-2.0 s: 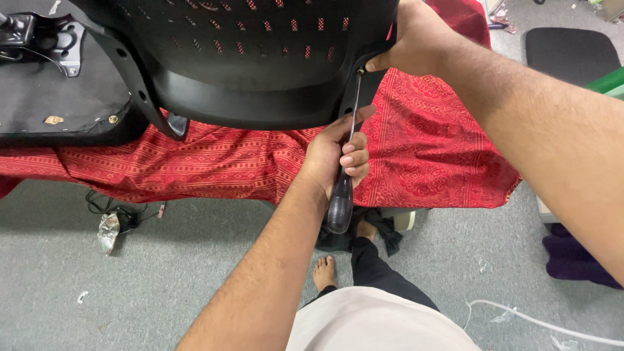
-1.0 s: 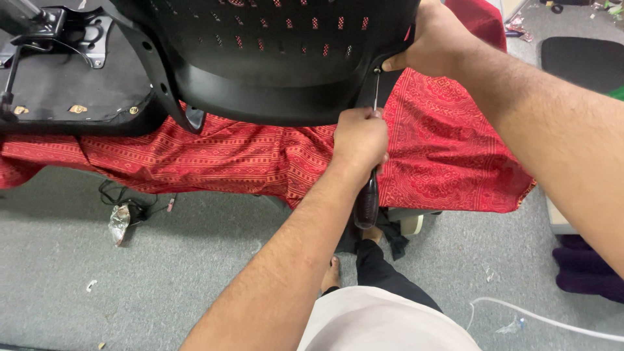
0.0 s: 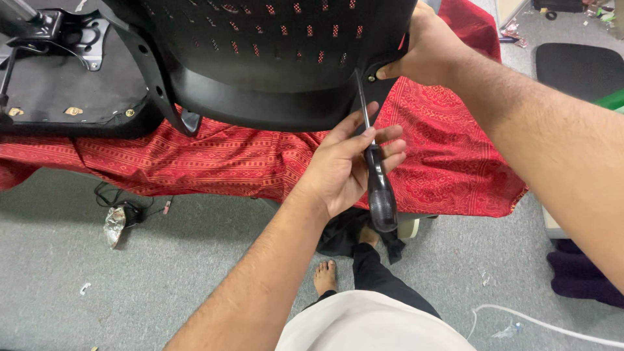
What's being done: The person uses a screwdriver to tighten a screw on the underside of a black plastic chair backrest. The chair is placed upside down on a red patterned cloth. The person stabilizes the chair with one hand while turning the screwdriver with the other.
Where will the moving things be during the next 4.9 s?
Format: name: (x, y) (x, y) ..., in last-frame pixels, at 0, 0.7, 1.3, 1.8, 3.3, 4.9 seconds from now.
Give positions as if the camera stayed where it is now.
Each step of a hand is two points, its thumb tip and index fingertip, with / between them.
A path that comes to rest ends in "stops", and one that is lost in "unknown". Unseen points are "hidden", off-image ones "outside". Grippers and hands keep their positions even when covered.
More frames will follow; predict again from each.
black-handled screwdriver: (374, 161) (367, 156) (363, 162) (360, 170) (349, 168) (348, 164)
left hand: (368, 130)/(375, 107) (371, 128)/(378, 121) (365, 130)/(384, 123) (367, 145)/(381, 141) (358, 144)/(370, 145) (359, 139)/(369, 141)
right hand: (382, 79)/(379, 27) (384, 79)/(385, 41) (377, 76)/(402, 44) (376, 77)/(398, 29) (377, 81)/(407, 20) unknown

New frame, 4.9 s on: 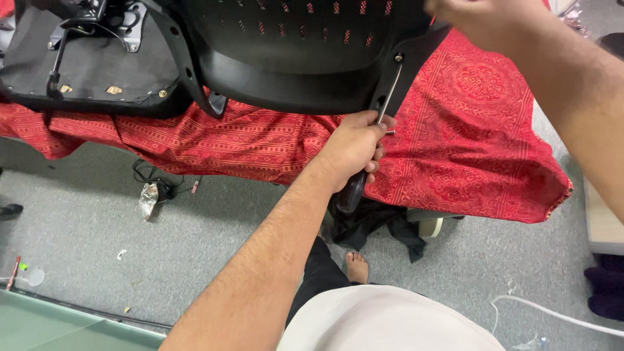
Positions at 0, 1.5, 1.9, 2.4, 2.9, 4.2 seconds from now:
black-handled screwdriver: (371, 151) (379, 154) (380, 155) (382, 156) (383, 156) (392, 159)
small brass screw: (398, 59) (407, 63) (410, 65) stops
left hand: (383, 126)/(394, 129) (392, 128)/(399, 140) (389, 128)/(400, 145) (394, 126)/(409, 139) (395, 123)/(402, 138) (397, 121)/(411, 130)

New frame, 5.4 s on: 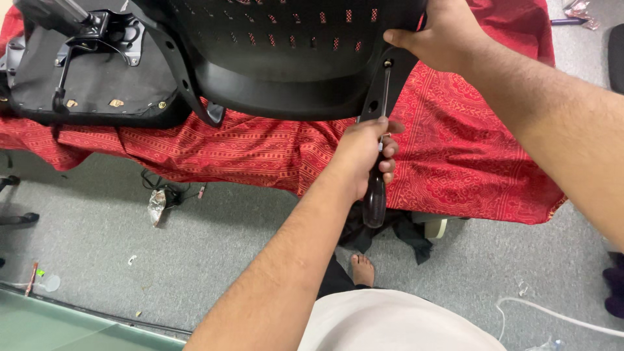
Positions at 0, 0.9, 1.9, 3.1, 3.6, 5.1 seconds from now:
left hand: (382, 123)/(398, 133) (389, 122)/(401, 133) (379, 123)/(399, 120) (373, 119)/(397, 121) (379, 116)/(396, 126) (385, 113)/(407, 123)
right hand: (390, 38)/(402, 11) (391, 37)/(403, 12) (393, 64)/(407, 3) (390, 62)/(403, 5) (401, 19)/(412, 28) (394, 32)/(396, 10)

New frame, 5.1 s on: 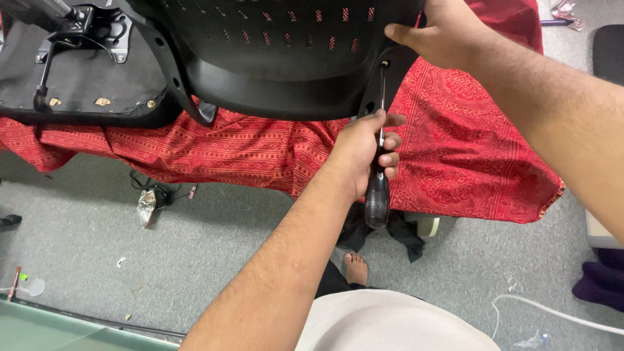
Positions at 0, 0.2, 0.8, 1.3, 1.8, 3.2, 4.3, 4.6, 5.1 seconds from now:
left hand: (381, 113)/(402, 123) (378, 116)/(401, 114) (379, 115)/(396, 119) (383, 114)/(399, 116) (366, 113)/(386, 105) (375, 120)/(392, 127) (374, 113)/(391, 124) (371, 114)/(393, 116) (372, 114)/(390, 122)
right hand: (389, 32)/(391, 9) (388, 31)/(392, 9) (387, 27)/(396, 6) (387, 28)/(395, 8) (386, 33)/(392, 11) (390, 31)/(401, 14) (386, 28)/(392, 6) (385, 28)/(391, 6) (386, 22)/(399, 22)

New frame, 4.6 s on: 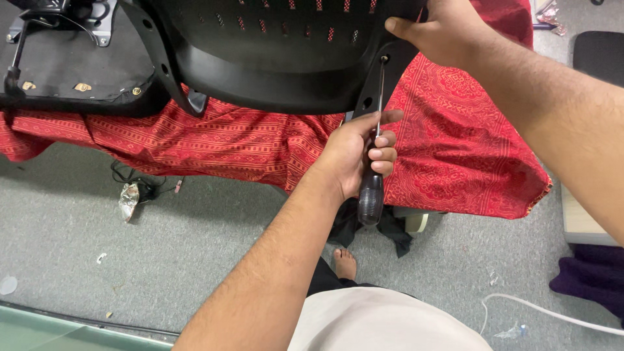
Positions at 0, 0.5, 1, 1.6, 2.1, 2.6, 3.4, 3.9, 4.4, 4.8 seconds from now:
left hand: (377, 113)/(399, 116) (378, 114)/(396, 122) (381, 111)/(403, 115) (380, 114)/(399, 122) (381, 110)/(406, 113) (384, 118)/(398, 130) stops
right hand: (392, 26)/(399, 4) (392, 20)/(405, 21) (391, 26)/(403, 13) (390, 24)/(400, 4) (393, 26)/(405, 9) (395, 29)/(403, 4) (393, 30)/(402, 5) (391, 33)/(401, 6) (395, 36)/(401, 9) (394, 35)/(403, 12)

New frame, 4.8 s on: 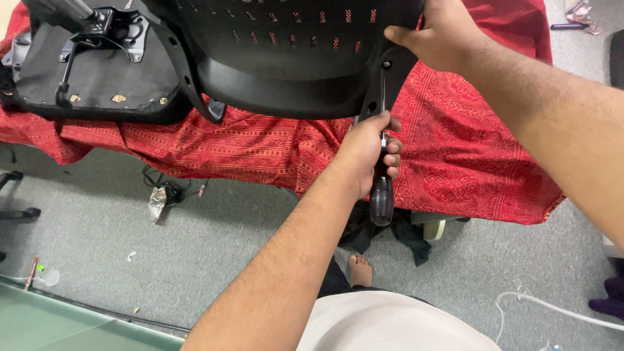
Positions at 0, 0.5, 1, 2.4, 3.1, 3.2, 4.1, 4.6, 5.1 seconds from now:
black-handled screwdriver: (382, 153) (381, 151) (383, 154) (368, 153) (369, 154) (371, 154) (374, 151) (378, 159) (367, 157)
left hand: (386, 115)/(396, 129) (380, 122)/(397, 121) (384, 123)/(399, 111) (376, 128)/(388, 139) (375, 123)/(387, 141) (379, 122)/(389, 142) (375, 120)/(391, 135) (370, 120)/(375, 130) (344, 114)/(343, 109)
right hand: (391, 35)/(401, 12) (392, 34)/(402, 14) (390, 32)/(400, 29) (389, 30)/(398, 28) stops

